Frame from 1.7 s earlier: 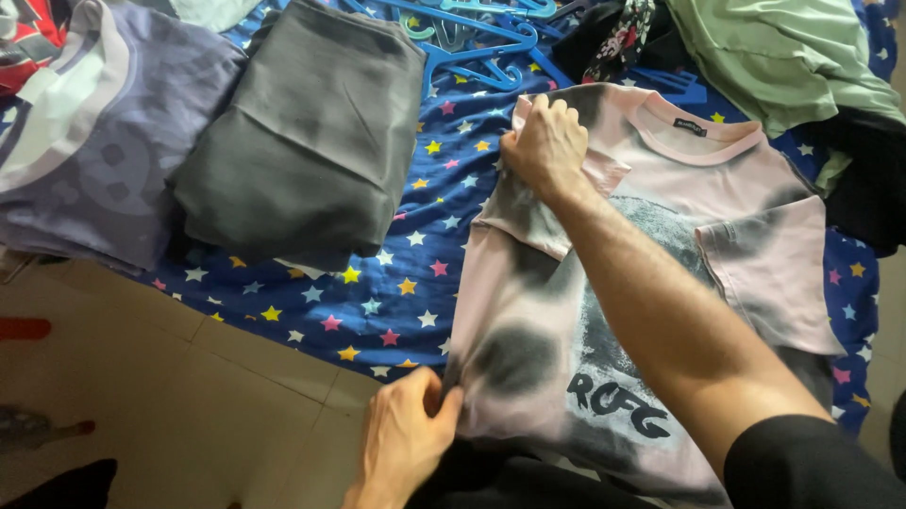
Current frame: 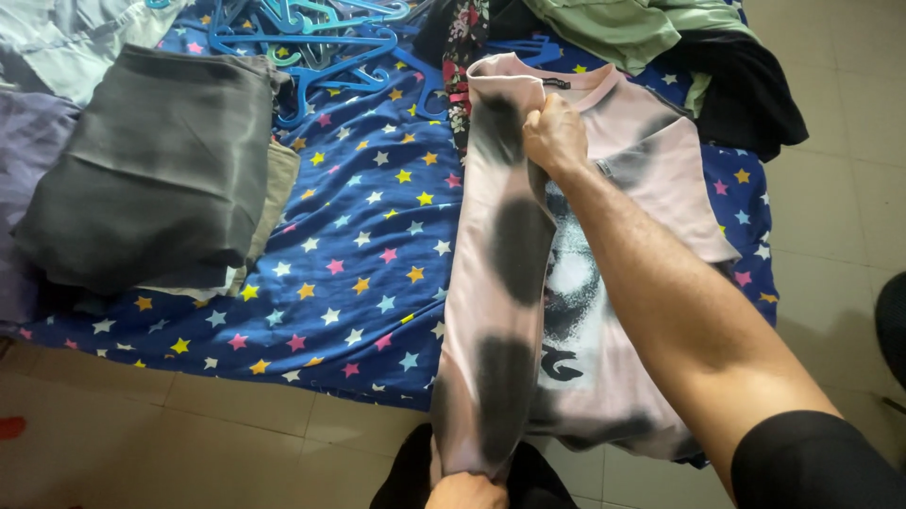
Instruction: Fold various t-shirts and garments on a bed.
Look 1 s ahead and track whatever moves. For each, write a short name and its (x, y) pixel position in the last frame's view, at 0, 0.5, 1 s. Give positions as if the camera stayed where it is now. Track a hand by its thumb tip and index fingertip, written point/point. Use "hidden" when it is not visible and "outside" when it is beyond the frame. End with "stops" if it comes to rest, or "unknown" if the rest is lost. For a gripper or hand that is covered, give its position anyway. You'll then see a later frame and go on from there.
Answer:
right hand: (536, 115)/(543, 112) (527, 117)/(546, 114) (527, 145)/(537, 142)

